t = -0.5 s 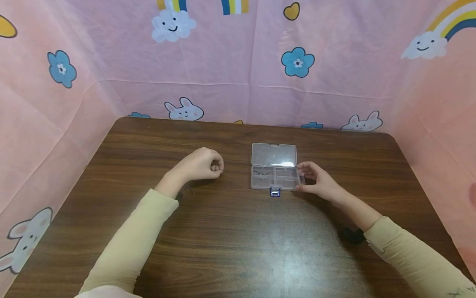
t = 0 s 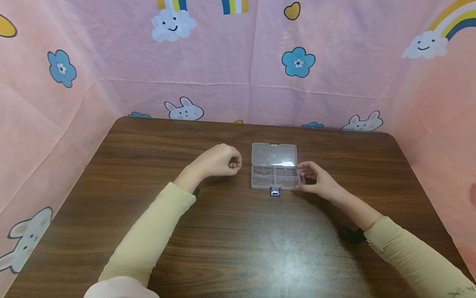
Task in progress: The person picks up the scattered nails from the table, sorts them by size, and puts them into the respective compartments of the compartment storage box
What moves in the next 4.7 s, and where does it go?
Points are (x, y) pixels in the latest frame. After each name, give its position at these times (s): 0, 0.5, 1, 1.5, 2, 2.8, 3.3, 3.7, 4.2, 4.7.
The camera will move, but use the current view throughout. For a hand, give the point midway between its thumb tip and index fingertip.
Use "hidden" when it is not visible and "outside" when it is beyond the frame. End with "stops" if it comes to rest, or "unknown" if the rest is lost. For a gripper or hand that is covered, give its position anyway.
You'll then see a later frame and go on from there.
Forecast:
left hand: (228, 168) (243, 164) (254, 165) (256, 170) (258, 171) (260, 171) (260, 172) (255, 169) (233, 163) (207, 166)

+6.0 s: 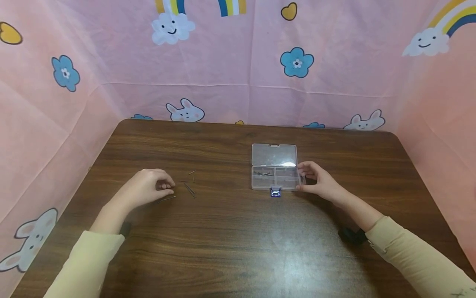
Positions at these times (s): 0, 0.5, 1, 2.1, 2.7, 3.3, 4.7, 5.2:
long dark metal nail: (170, 197) (170, 197) (170, 196) (188, 185) (209, 177) (241, 171) hidden hidden
left hand: (166, 190) (161, 198) (160, 197) (175, 187) (198, 176) (228, 171) (258, 173) (257, 173)

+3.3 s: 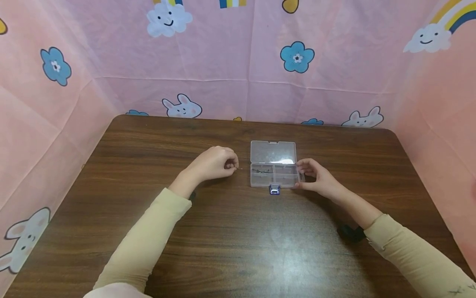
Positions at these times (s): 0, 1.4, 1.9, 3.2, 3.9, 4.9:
left hand: (227, 168) (256, 171) (256, 170) (216, 170) (191, 177) (179, 181)

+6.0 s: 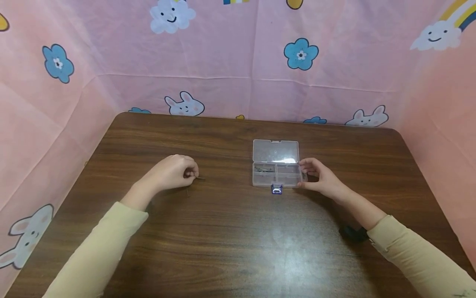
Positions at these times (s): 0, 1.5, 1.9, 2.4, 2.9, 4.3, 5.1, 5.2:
long dark metal nail: (201, 178) (253, 172) (263, 169) (268, 171) (268, 172) hidden hidden hidden
left hand: (187, 177) (238, 170) (250, 168) (255, 168) (255, 170) (218, 181) (204, 192) (202, 193)

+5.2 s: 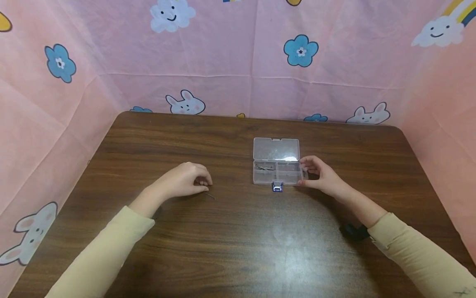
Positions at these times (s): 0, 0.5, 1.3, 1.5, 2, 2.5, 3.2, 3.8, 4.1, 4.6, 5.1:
long dark metal nail: (208, 195) (208, 195) (211, 193) (213, 193) (220, 184) (237, 175) (257, 165) (263, 166) (264, 167) hidden hidden
left hand: (202, 188) (197, 192) (197, 190) (198, 190) (208, 183) (224, 171) (245, 162) (251, 163) (252, 164) (247, 162) (224, 158)

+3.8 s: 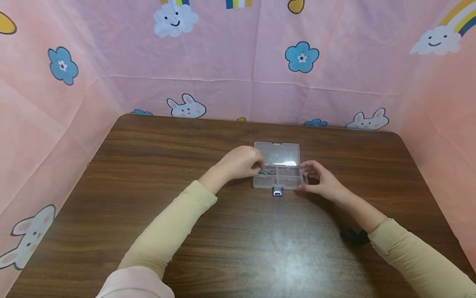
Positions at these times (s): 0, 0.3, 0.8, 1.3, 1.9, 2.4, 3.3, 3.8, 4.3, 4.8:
short metal nail: (193, 170) (193, 170) (193, 170) hidden hidden hidden (193, 170) (198, 169) (216, 167) (245, 170)
left hand: (252, 168) (253, 169) (247, 166) (225, 162) (202, 164) (191, 167) (184, 169) (187, 169) (206, 167) (234, 167)

